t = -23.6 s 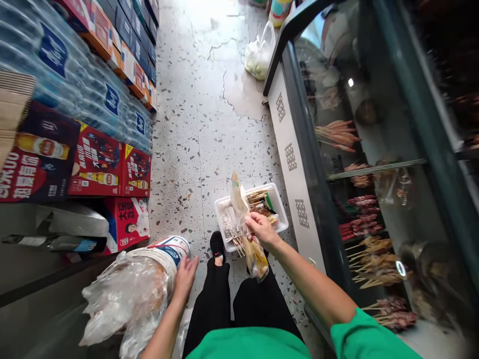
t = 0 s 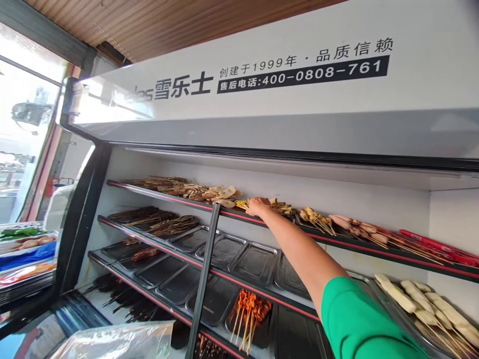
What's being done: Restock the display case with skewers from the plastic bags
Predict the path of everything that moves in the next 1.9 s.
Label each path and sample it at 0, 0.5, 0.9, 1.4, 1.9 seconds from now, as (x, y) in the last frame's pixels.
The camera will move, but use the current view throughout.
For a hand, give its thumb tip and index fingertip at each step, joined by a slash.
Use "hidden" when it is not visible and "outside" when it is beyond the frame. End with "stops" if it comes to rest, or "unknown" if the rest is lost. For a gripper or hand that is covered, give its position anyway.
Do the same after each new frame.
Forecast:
small bunch of yellow skewers: (244, 205) (244, 205) (247, 210) (250, 219) (250, 219)
right hand: (252, 211)/(253, 208) (253, 213)/(253, 210) (238, 209)/(241, 208) outside outside

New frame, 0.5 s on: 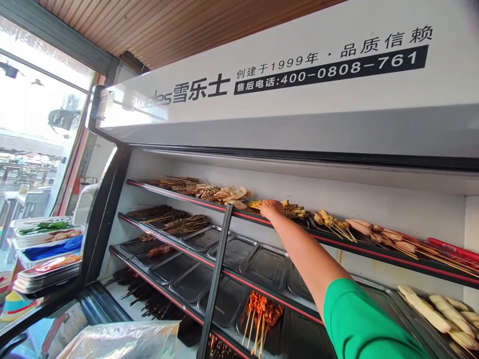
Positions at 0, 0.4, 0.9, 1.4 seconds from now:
small bunch of yellow skewers: (257, 205) (260, 211) (264, 220) (264, 220)
right hand: (266, 214)/(265, 211) (252, 209)/(254, 209) outside outside

